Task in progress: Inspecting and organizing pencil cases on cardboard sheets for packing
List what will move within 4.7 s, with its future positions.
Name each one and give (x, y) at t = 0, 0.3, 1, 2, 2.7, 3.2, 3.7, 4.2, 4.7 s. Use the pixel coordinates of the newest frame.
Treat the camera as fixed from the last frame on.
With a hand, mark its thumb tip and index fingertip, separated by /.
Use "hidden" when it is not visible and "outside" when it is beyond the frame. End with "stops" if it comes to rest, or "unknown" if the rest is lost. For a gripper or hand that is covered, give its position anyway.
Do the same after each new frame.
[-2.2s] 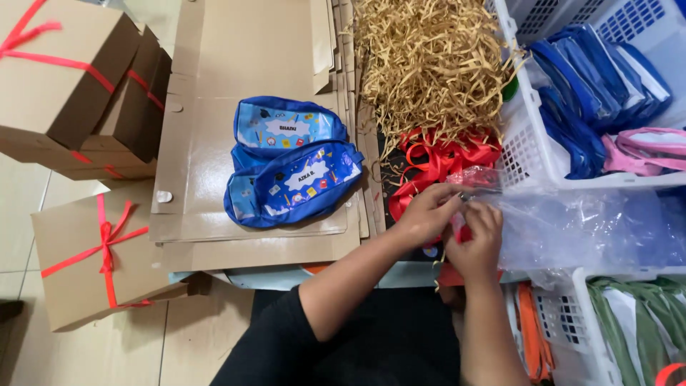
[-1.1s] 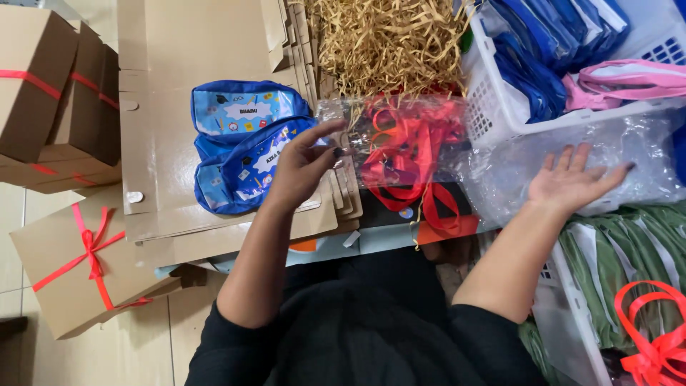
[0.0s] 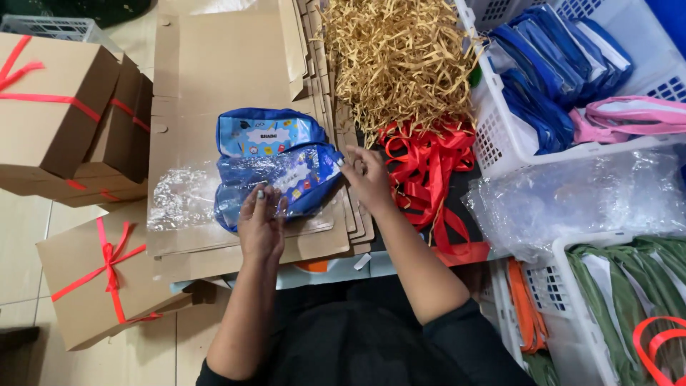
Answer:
dark blue pencil case labeled AZKA B.: (298, 177) (295, 178) (356, 181) (329, 182) (300, 181) (286, 182) (262, 183) (255, 183) (244, 149)
clear plastic bag: (241, 191) (231, 184) (240, 179) (256, 172) (228, 182) (246, 183) (262, 178) (279, 184) (278, 158)
left hand: (261, 192)/(259, 187) (254, 187)/(252, 184) (272, 186)/(264, 180) (302, 199)/(271, 173) (271, 194)/(251, 171) (274, 197)/(271, 180) (287, 198)/(289, 186) (336, 204)/(330, 215) (283, 201)/(283, 193)
right hand: (338, 167)/(347, 151) (323, 179)/(342, 156) (402, 178)/(412, 168) (386, 179)/(399, 173) (384, 185)/(386, 181) (371, 190)/(376, 185) (352, 196)/(356, 191) (329, 206)/(334, 186) (295, 226)/(280, 180)

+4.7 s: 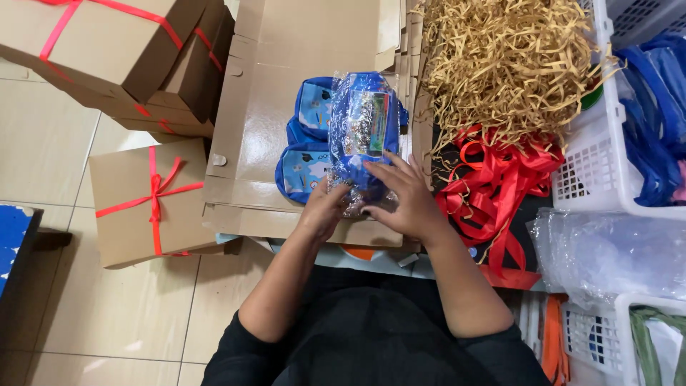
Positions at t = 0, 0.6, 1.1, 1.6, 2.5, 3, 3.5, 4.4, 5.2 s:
dark blue pencil case labeled AZKA B.: (364, 131) (366, 142) (369, 140) (366, 142) (358, 182) (361, 182) (360, 178) (368, 182) (404, 75)
clear plastic bag: (362, 139) (365, 144) (369, 142) (366, 143) (358, 182) (361, 182) (360, 178) (370, 183) (404, 76)
left hand: (351, 183)/(350, 174) (356, 216)/(352, 192) (343, 187)/(337, 187) (345, 189)/(334, 174) (325, 175)/(313, 158) (365, 196)/(366, 164) (364, 196)/(363, 163) (359, 166)/(357, 152) (523, 242)/(511, 185)
right hand: (365, 214)/(365, 164) (381, 199)/(377, 192) (387, 187)/(401, 176) (415, 182)/(428, 167) (406, 167)/(416, 159) (374, 194)/(373, 159) (374, 192)/(372, 157) (592, 220)/(658, 226) (558, 234)/(581, 221)

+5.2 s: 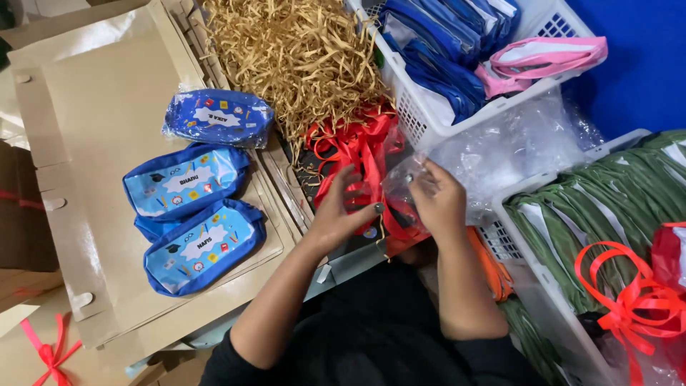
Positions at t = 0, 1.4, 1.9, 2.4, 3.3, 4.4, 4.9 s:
light blue pencil case labeled NAFIS: (204, 247) (204, 247) (204, 247) (204, 247) (204, 247) (283, 205) (280, 203)
clear plastic bag: (461, 166) (377, 186) (295, 228) (222, 237) (108, 265) (131, 220) (160, 233)
left hand: (378, 210)/(351, 165) (305, 202)/(316, 201) (220, 242)/(243, 237) (186, 248)/(199, 237) (203, 280)/(178, 242) (194, 239)/(187, 220) (223, 241)/(188, 215)
right hand: (412, 181)/(422, 161) (434, 186)/(448, 150) (558, 166)/(558, 160) unknown

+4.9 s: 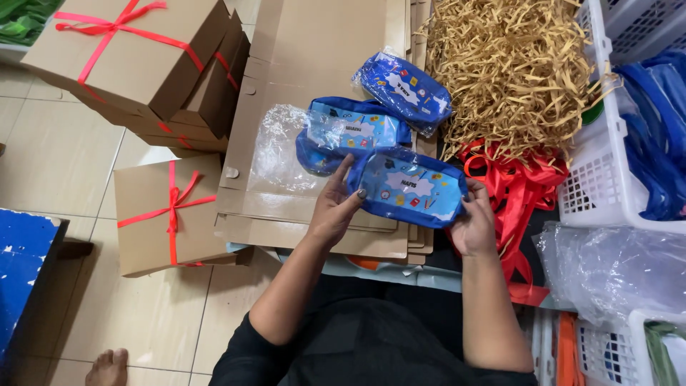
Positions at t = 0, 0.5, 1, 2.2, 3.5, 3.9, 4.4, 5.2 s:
light blue pencil case labeled NAFIS: (411, 188) (366, 179) (338, 161) (359, 146) (348, 169) (360, 172) (366, 177) (364, 182)
clear plastic bag: (322, 155) (333, 154) (340, 161) (357, 152) (349, 171) (360, 172) (365, 177) (364, 182)
left hand: (364, 191)/(348, 154) (376, 209)/(372, 190) (385, 210)/(383, 202) (332, 202)/(316, 168) (335, 207)/(330, 195) (331, 209)/(314, 179) (365, 180)/(370, 154) (364, 183)/(368, 154)
right hand: (460, 195)/(469, 182) (420, 211)/(427, 193) (427, 214)/(405, 184) (381, 213)/(380, 209) (387, 213)/(396, 196) (396, 204)/(406, 195) (383, 186)/(398, 154) (377, 192)/(387, 158)

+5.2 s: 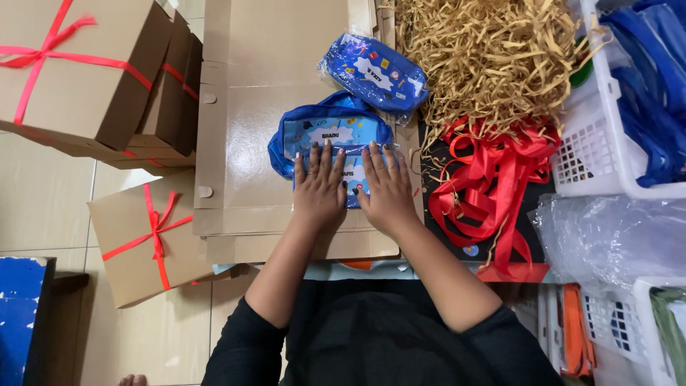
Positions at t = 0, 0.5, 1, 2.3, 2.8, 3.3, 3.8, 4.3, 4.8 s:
light blue pencil case labeled NAFIS: (345, 177) (349, 173) (372, 75) stops
light blue pencil case labeled BHANU: (332, 132) (332, 132) (332, 132) (332, 132) (332, 132) (332, 132) (337, 154) (372, 208) (367, 217)
clear plastic bag: (345, 177) (349, 175) (371, 77) stops
clear plastic bag: hidden hidden hidden (430, 199) (325, 171) (265, 147) (263, 136) (274, 141) (292, 143)
left hand: (342, 183)/(342, 150) (308, 191)/(291, 174) (343, 136)/(332, 110) (358, 200)/(366, 158) (251, 181)/(249, 170) (294, 196)/(283, 189) (284, 173)/(273, 174) (295, 171)/(286, 173) (311, 181)/(299, 171)
right hand: (358, 189)/(363, 152) (397, 195)/(405, 170) (521, 152)/(595, 124) (480, 206)/(511, 163) (406, 188)/(405, 182) (341, 197)/(332, 161) (359, 156)/(366, 133) (395, 211)/(397, 194) (390, 219)/(392, 204)

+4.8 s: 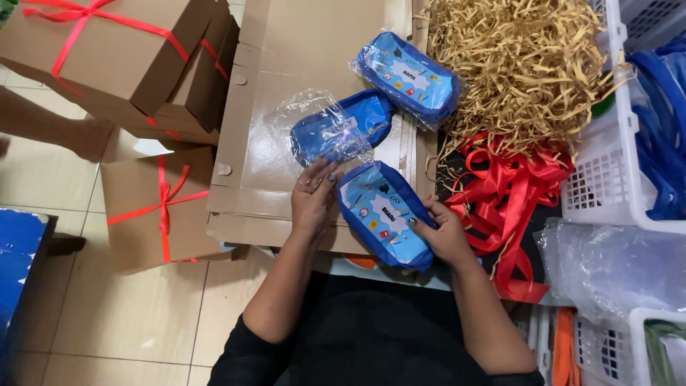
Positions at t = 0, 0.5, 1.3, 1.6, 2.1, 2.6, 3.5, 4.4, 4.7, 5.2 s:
light blue pencil case labeled BHANU: (386, 216) (388, 214) (378, 210) (373, 199) (360, 187) (349, 154) (356, 154) (353, 163) (352, 164) (353, 156)
clear plastic bag: (322, 134) (318, 144) (315, 136) (316, 129) (316, 133) (336, 135) (354, 153) (351, 161) (351, 162) (352, 156)
left hand: (335, 173)/(324, 163) (340, 178)/(332, 166) (339, 187)/(329, 169) (346, 187)/(337, 171) (333, 175)/(334, 173) (368, 202)/(372, 203) (351, 211)/(342, 206) (347, 220)/(345, 209) (339, 217)/(338, 211) (340, 203)/(341, 201)
right hand: (407, 220)/(410, 206) (408, 219)/(413, 205) (398, 213)/(402, 202) (394, 202)/(398, 190) (406, 231)/(406, 187) (394, 207)/(398, 167) (393, 208)/(394, 186) (402, 198)/(401, 196) (407, 191)/(407, 189) (397, 214)/(399, 180)

